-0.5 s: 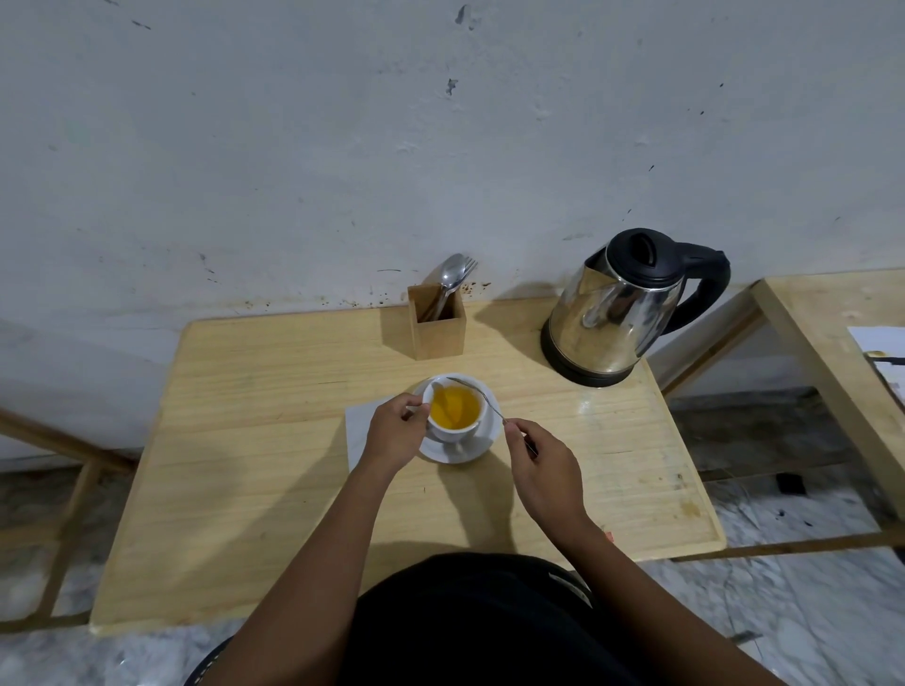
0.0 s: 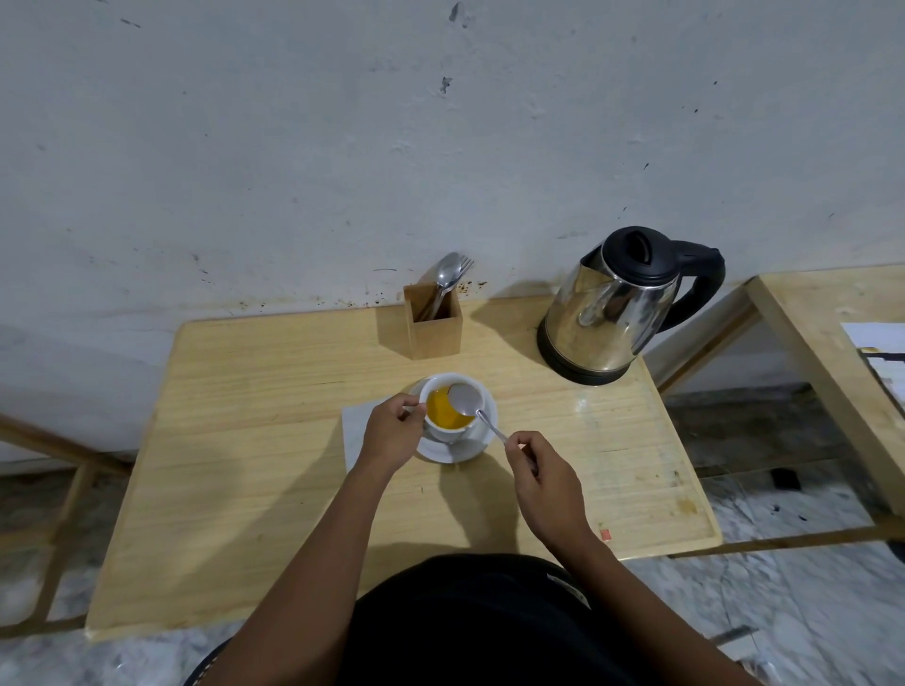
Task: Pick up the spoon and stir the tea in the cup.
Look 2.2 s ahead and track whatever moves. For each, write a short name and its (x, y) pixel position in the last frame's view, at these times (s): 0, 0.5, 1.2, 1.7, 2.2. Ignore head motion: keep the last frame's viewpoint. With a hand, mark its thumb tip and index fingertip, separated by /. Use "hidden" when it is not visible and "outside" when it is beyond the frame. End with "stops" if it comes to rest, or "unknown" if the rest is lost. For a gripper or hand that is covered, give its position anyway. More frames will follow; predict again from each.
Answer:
metal teaspoon: (491, 426) (528, 410) (515, 415) stops
right hand: (512, 444)/(505, 452) (538, 426)/(529, 428) (527, 421)/(523, 436) (525, 424)/(522, 422) (519, 410)/(519, 409)

